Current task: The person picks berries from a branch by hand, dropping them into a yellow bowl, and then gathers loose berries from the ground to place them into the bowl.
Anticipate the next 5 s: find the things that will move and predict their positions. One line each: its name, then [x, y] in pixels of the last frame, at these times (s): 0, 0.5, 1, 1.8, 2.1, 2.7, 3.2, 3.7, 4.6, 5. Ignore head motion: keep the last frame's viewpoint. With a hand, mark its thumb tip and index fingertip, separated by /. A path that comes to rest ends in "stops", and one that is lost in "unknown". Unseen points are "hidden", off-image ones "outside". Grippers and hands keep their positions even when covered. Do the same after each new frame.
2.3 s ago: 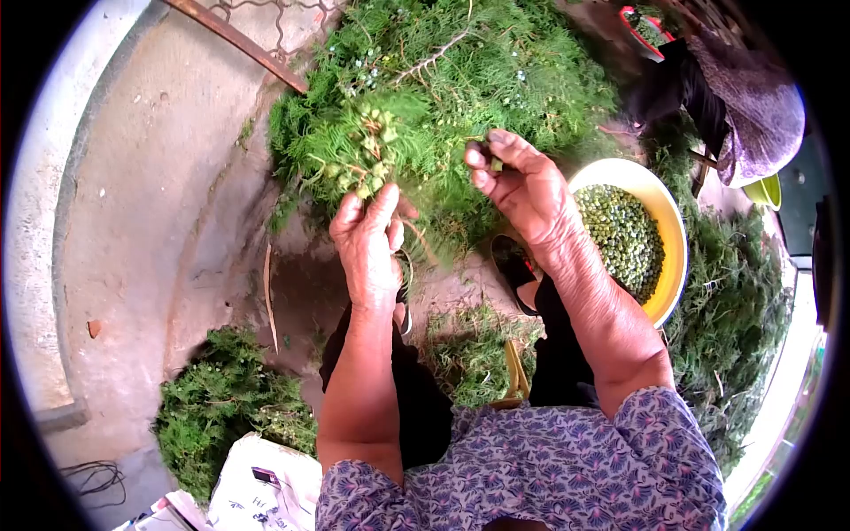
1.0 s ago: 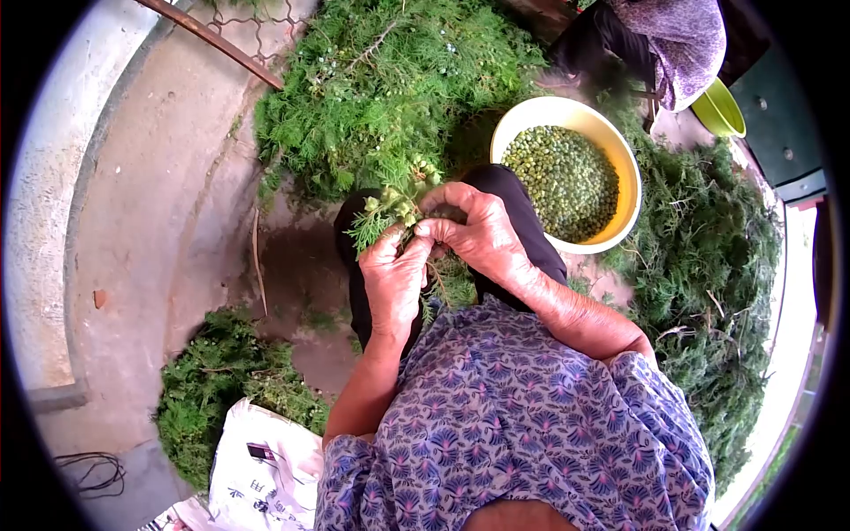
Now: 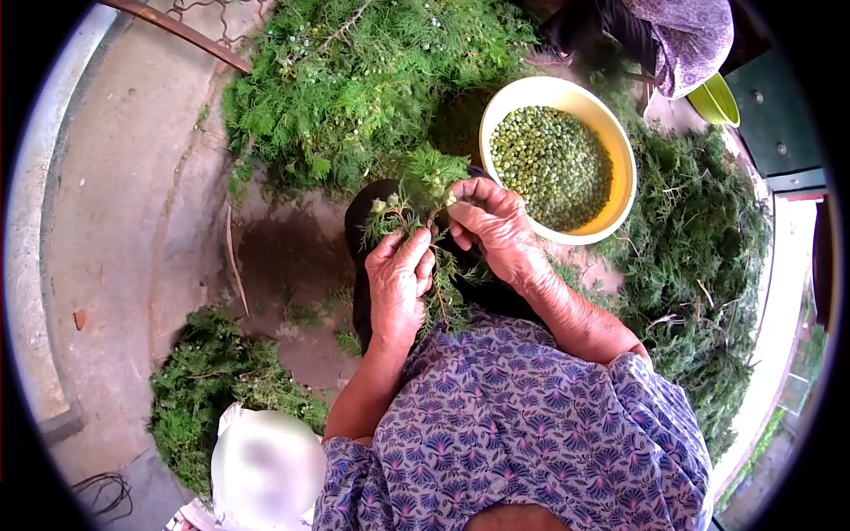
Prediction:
left hand: [423, 231]/[427, 241] [434, 241]/[435, 225] [422, 235]/[426, 231] [426, 232]/[435, 239] [411, 226]/[426, 223] [425, 227]/[433, 225] [429, 233]/[428, 228] [440, 241]/[441, 231] [424, 240]/[423, 241] [415, 252]/[413, 239]
right hand: [451, 205]/[447, 197] [445, 224]/[437, 216] [438, 240]/[436, 222] [445, 225]/[449, 216] [546, 152]/[546, 137] [439, 210]/[455, 187] [480, 178]/[472, 170] [477, 164]/[472, 166] [556, 141]/[557, 133] [573, 143]/[570, 128]

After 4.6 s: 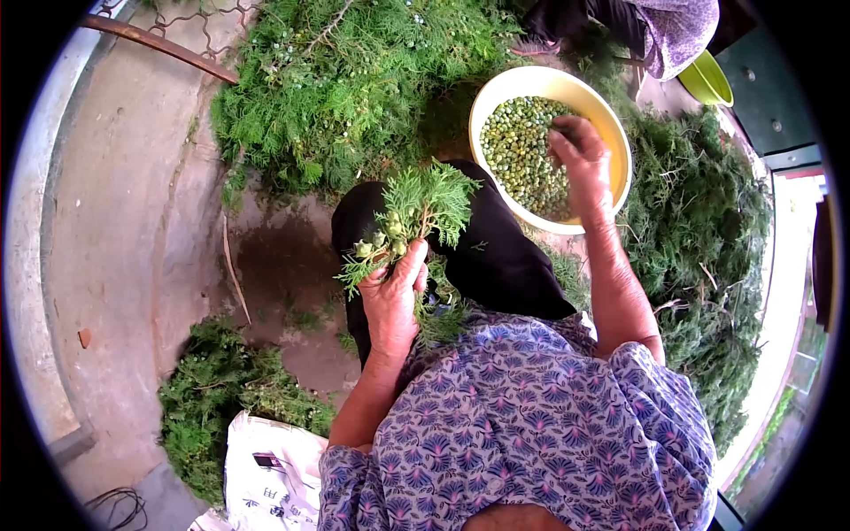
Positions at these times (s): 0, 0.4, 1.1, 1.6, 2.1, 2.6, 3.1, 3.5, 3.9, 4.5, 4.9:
green cypress sprig with berries: [412, 232] [417, 227] [434, 250] [440, 249] [447, 258] [449, 256] [452, 238] [446, 253] [430, 244] [427, 250] [415, 254]
left hand: [421, 245]/[420, 246] [412, 259]/[409, 245] [412, 269]/[414, 257] [408, 264]/[415, 248] [416, 270]/[431, 249] [416, 265]/[427, 244] [422, 257]/[432, 234] [415, 260]/[426, 236] [405, 257]/[413, 233] [427, 254]/[430, 249] [432, 256]/[429, 269]
right hand: [551, 133]/[552, 125] [570, 134]/[566, 119] [457, 229]/[431, 204] [543, 129]/[533, 127] [476, 222]/[445, 213] [471, 205]/[465, 197] [531, 159]/[523, 144] [476, 179]/[468, 167] [458, 229]/[443, 206] [489, 192]/[479, 173] [441, 243]/[435, 224]

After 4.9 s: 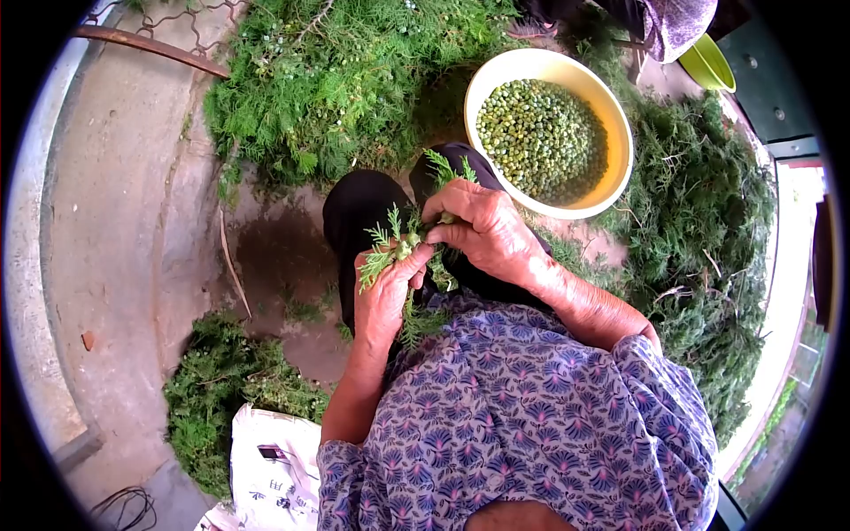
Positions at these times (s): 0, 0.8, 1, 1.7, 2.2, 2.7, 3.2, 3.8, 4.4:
green cypress sprig with berries: [409, 246] [407, 242] [407, 242] [412, 244] [406, 245] [385, 220] [401, 229] [260, 346] hidden
left hand: [427, 247]/[425, 260] [426, 238]/[422, 262] [428, 238]/[427, 255] [437, 242]/[436, 256] [444, 247]/[440, 252] [361, 222]/[389, 207] [403, 247]/[416, 233] [265, 373]/[263, 362] [355, 388]/[356, 382]
right hand: [436, 234]/[429, 214] [431, 233]/[431, 216] [455, 192]/[444, 183] [438, 205]/[436, 209] [414, 234]/[411, 216] [618, 113]/[626, 98] [541, 117]/[539, 104] [404, 129]/[392, 119] [399, 130]/[392, 121]

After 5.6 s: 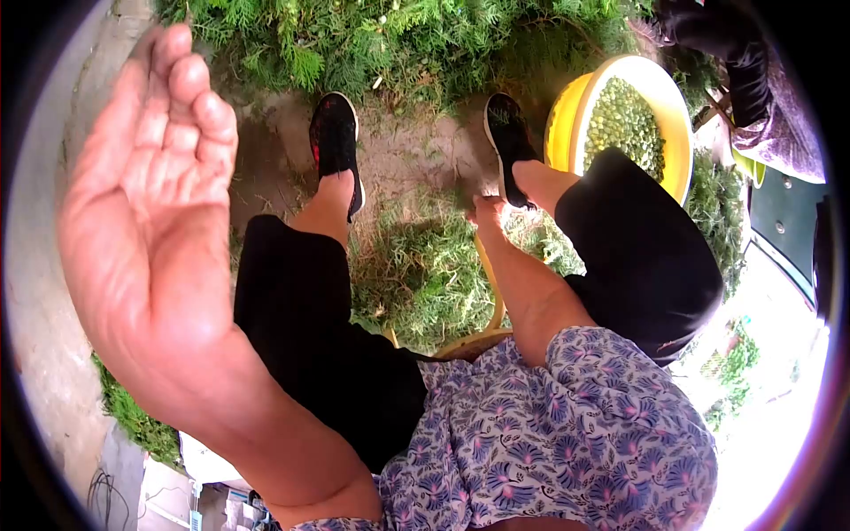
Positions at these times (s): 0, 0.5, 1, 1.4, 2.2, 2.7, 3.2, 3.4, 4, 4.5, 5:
small green berry cluster: hidden [424, 122] [436, 50] hidden hidden hidden hidden hidden hidden hidden hidden
left hand: [120, 90]/[164, 50] [145, 19]/outside [413, 75]/[376, 82] [519, 298]/[517, 264] [478, 258]/[494, 201] [501, 266]/[498, 203] [523, 273]/[523, 213] [518, 263]/[518, 202] [537, 211]/[536, 169] [512, 239]/[509, 213] [515, 250]/[511, 215]
right hand: [473, 196]/[478, 196] [427, 126]/[423, 110] [454, 79]/[436, 18] [684, 156]/[684, 123] [410, 88]/[412, 52] [418, 140]/[415, 128] [412, 151]/[403, 124] [402, 104]/[400, 77] [403, 101]/[407, 76] [444, 101]/[444, 72] [447, 87]/[436, 62]

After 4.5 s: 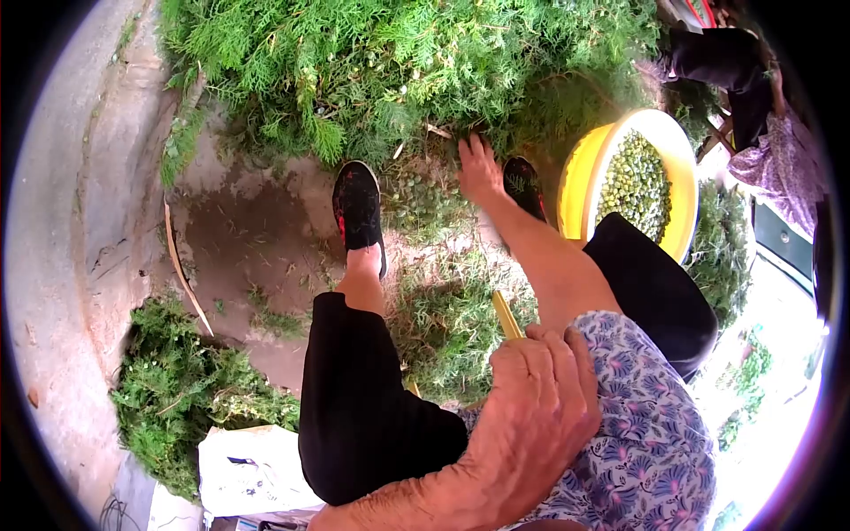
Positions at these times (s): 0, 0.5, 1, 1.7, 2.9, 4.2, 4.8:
left hand: [541, 375]/[540, 354] [542, 381]/[541, 353] [554, 380]/[545, 336] [540, 370]/[542, 335] [549, 391]/[542, 369] [550, 389]/[541, 358] [546, 388]/[536, 373]
right hand: [462, 171]/[462, 140] [466, 157]/[454, 130] [454, 193]/[452, 174] [445, 236]/[451, 217] [443, 295]/[438, 284] [476, 239]/[480, 234] [492, 234]/[492, 231]

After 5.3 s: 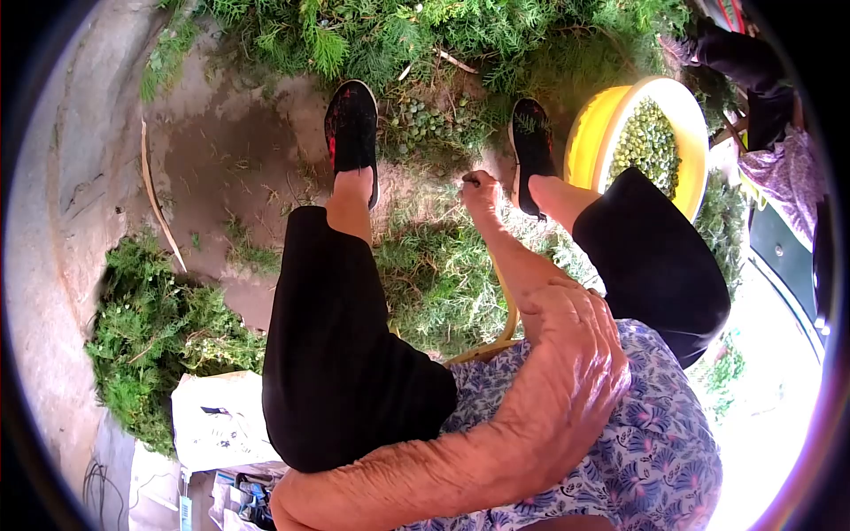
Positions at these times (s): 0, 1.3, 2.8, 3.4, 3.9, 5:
right hand: [463, 182]/[466, 178] [456, 176]/[455, 176] [655, 104]/[660, 111] [478, 128]/[483, 131] [533, 54]/[522, 43] unknown

